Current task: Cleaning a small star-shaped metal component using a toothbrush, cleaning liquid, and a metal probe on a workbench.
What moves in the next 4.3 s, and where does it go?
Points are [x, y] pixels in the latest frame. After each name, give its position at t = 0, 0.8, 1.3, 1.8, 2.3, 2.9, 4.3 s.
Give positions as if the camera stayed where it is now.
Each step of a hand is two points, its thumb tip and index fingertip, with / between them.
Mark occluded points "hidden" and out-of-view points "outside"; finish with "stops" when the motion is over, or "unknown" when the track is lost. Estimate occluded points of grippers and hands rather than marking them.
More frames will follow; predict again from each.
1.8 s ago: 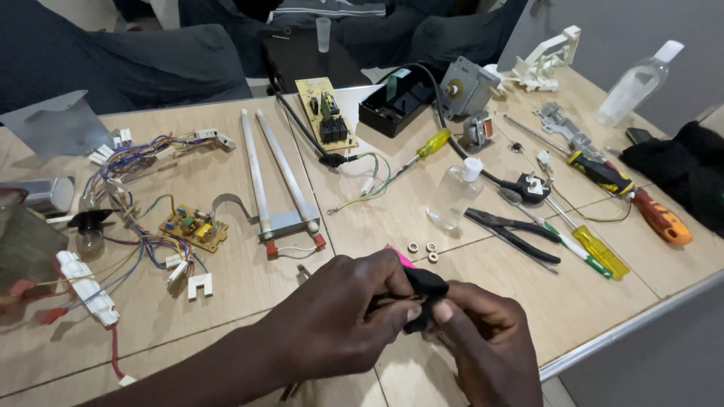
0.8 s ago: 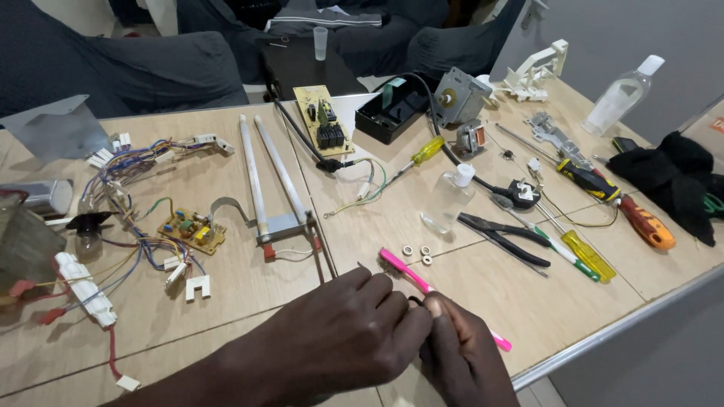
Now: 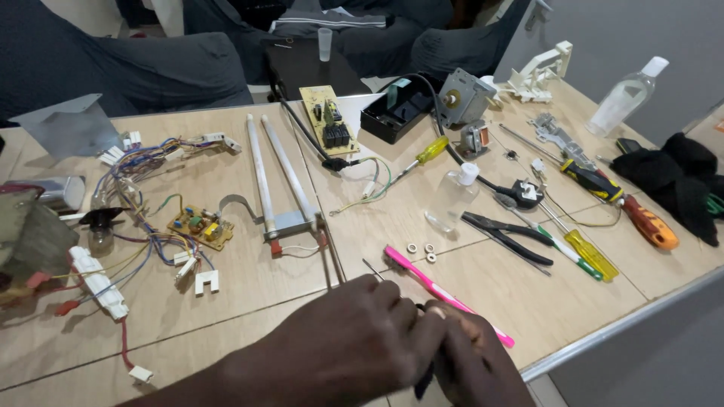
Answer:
three-armed star-shaped component: [342, 311] [343, 309] [318, 323] [337, 307] [333, 313] [327, 324] hidden
small black cleaning cloth: [425, 367] [423, 310] [435, 327] [489, 315] [464, 316] [430, 311] [449, 394]
left hand: [404, 338]/[415, 328] [400, 345]/[420, 329] [420, 323]/[412, 325] [428, 312]/[421, 303] [426, 311]/[417, 300] [425, 316]/[416, 314] [447, 386]/[431, 385]
right hand: [436, 329]/[425, 342] [404, 365]/[411, 325] [445, 313]/[436, 335] [475, 339]/[526, 299] [472, 303]/[488, 333] [443, 320]/[442, 298] [462, 370]/[461, 381]

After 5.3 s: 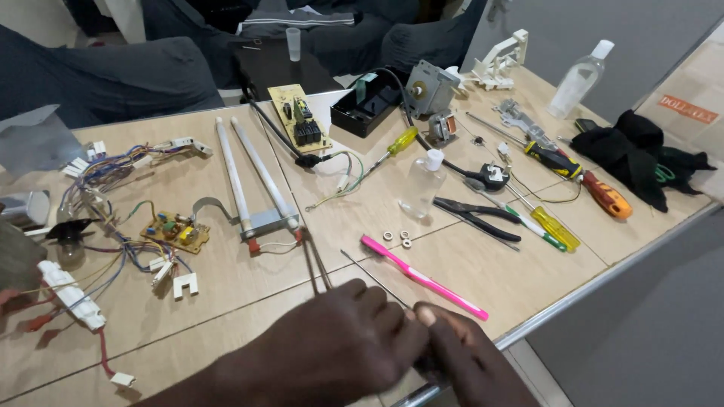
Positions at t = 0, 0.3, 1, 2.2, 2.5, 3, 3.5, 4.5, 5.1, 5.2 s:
three-armed star-shaped component: [328, 308] [323, 312] [311, 323] [286, 301] [292, 299] [297, 302] [316, 321] [288, 333] stops
small black cleaning cloth: [428, 362] [437, 369] [483, 277] [374, 285] stops
small clear bottle with white cap: [422, 184] [422, 184] [422, 184] [422, 184] [458, 195] [460, 275] [454, 281] [424, 297] [414, 202] [410, 203]
left hand: [405, 340]/[407, 325] [422, 396]/[412, 396] [418, 317]/[412, 311] [363, 280]/[360, 269] [364, 285]/[364, 266] [378, 272]/[386, 273] [365, 273]/[382, 280] [339, 295]/[329, 308] [340, 301]/[329, 314] [341, 300]/[329, 313]
right hand: [418, 313]/[426, 356] [437, 386]/[437, 372] [509, 253]/[486, 283] [418, 209]/[435, 203] [468, 204]/[478, 196] [459, 292]/[472, 247] [453, 301]/[465, 257] [435, 312]/[421, 265] [409, 209]/[433, 194] [404, 214]/[425, 188]

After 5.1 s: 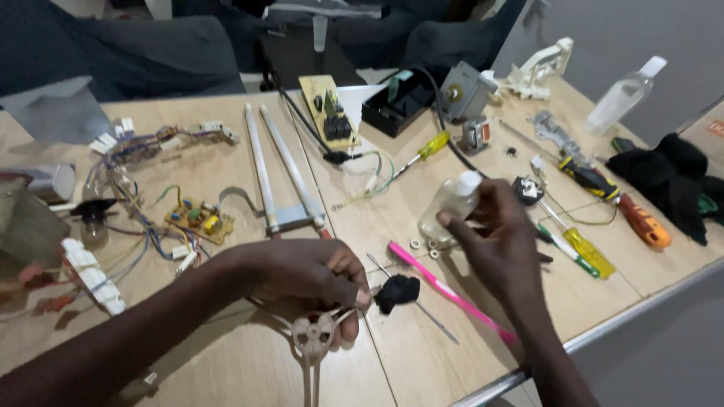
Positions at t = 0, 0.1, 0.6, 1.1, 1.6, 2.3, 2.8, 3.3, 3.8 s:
three-armed star-shaped component: [313, 335] [313, 334] [313, 333] [318, 334] [325, 335] [325, 318] [332, 316] [326, 315] [328, 320]
small black cleaning cloth: [397, 293] [397, 293] [391, 286] [459, 289] [392, 274] [412, 305] [442, 280] [424, 304] [429, 307]
left hand: [368, 307]/[355, 319] [369, 306]/[355, 317] [369, 303]/[359, 315] [374, 294]/[364, 306] [384, 306]/[366, 322] [393, 314]/[383, 318] [403, 290]/[399, 304] [391, 311]/[393, 294] [409, 319]/[396, 302]
right hand: [444, 217]/[470, 203] [438, 222]/[461, 197] [384, 306]/[396, 278] [475, 271]/[468, 258] [387, 280]/[383, 265] [412, 279]/[423, 314] [455, 271]/[440, 290] [430, 288]/[429, 306] [437, 295]/[449, 273]

